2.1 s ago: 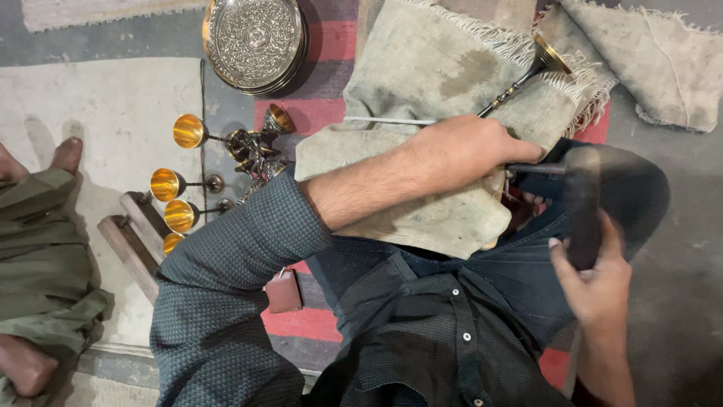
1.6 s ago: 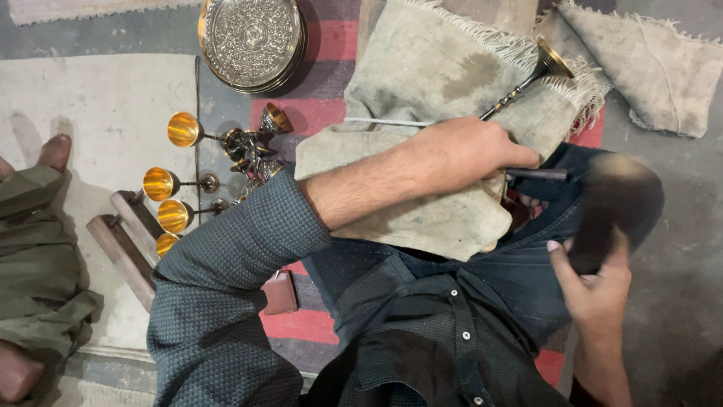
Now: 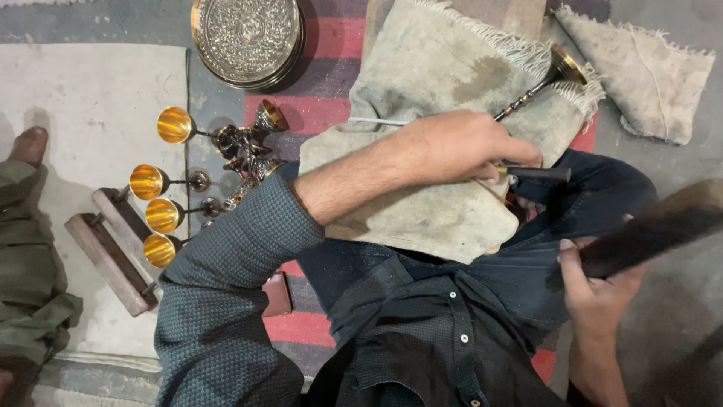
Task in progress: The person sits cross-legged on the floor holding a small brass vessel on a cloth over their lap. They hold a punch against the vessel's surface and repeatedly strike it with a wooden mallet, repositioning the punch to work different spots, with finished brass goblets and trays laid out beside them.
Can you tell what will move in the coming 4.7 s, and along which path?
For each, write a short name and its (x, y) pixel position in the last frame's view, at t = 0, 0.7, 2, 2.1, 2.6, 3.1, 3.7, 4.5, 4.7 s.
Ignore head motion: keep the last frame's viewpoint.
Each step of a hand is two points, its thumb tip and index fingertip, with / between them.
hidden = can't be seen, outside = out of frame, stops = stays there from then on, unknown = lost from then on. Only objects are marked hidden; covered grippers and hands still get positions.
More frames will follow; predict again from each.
wooden mallet: (653, 232) (604, 211) (644, 188) (691, 197) (619, 175) (649, 171) (615, 157) (661, 129) (649, 126)
dark-handled punch: (533, 173) (530, 168) (521, 157) (519, 156) (512, 149) (508, 144) (499, 140) (497, 130) (497, 130)
engraved long-stemmed brass goblet: (512, 106) (514, 108) (518, 115) (518, 115) (518, 117) (518, 120) (488, 151) (518, 119) (518, 120)
left hand: (495, 179)/(536, 161) (495, 179)/(537, 157) (493, 175)/(532, 140) (491, 176)/(530, 139) (487, 173)/(526, 134) (483, 170)/(517, 130) (478, 167)/(510, 125) (474, 161)/(506, 123) (472, 161)/(501, 124)
right hand: (564, 245)/(599, 233) (580, 241)/(634, 218) (624, 225)/(660, 209) (626, 229)/(659, 214) (638, 219)/(664, 197) (637, 206)/(653, 198) (644, 197)/(662, 171) (637, 180)/(651, 148) (639, 178)/(660, 122)

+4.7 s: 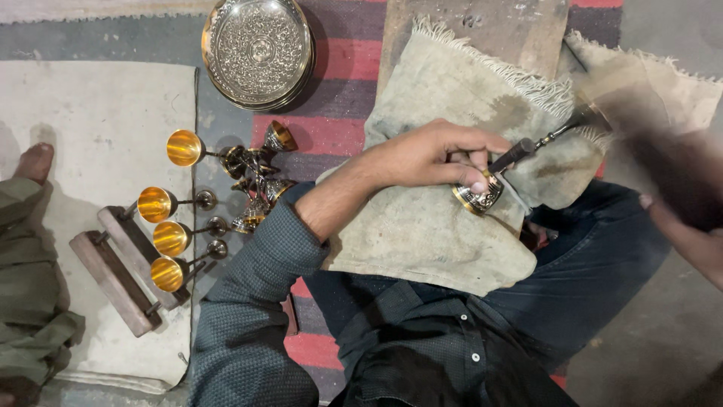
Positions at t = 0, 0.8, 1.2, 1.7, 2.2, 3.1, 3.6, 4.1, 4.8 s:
wooden mallet: (661, 153) (658, 127) (616, 141) (647, 116) (584, 138) (576, 233) (583, 209) (571, 213) (578, 217)
dark-handled punch: (509, 157) (501, 150) (494, 146) (489, 144) (475, 138) (519, 166) (511, 167) (513, 171) (515, 173)
engraved long-stemmed brass goblet: (531, 148) (524, 154) (517, 156) (516, 155) (507, 154) (493, 134) (488, 136) (491, 137) (495, 144)
left hand: (484, 188)/(513, 151) (479, 181)/(507, 144) (476, 180)/(504, 148) (472, 178)/(496, 148) (466, 168)/(482, 146) (492, 186)/(520, 156) (483, 188)/(510, 158) (483, 191)/(511, 161) (485, 196)/(515, 165)
right hand: (650, 204)/(672, 150) (647, 195)/(653, 130) (646, 184)/(655, 135) (636, 177)/(643, 115) (642, 195)/(637, 123) (542, 271)/(566, 236) (541, 246)/(571, 207) (536, 248)/(565, 211) (543, 247)/(570, 212)

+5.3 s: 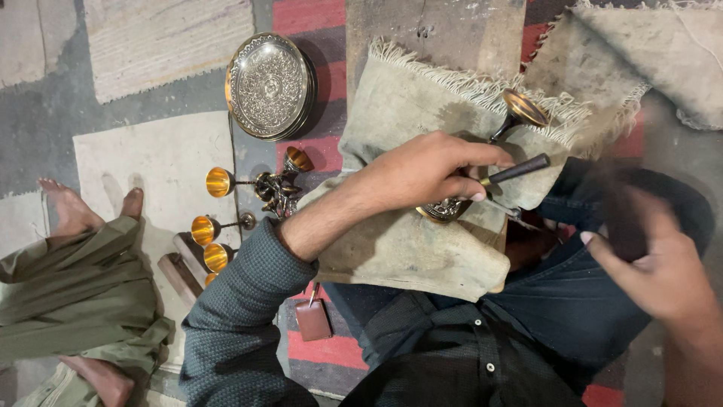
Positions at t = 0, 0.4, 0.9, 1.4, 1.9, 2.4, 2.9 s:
wooden mallet: (624, 198) (655, 188) (613, 193) (676, 169) (619, 182) (663, 188) (717, 208)
engraved long-stemmed brass goblet: (488, 147) (487, 149) (487, 153) (488, 156) (489, 161) (489, 163) (493, 167)
right hand: (592, 242)/(626, 199) (601, 239)/(638, 204) (614, 236)/(637, 212) (621, 231)/(639, 206) (630, 230)/(646, 204) (646, 231)/(665, 223) (654, 224)/(671, 219)

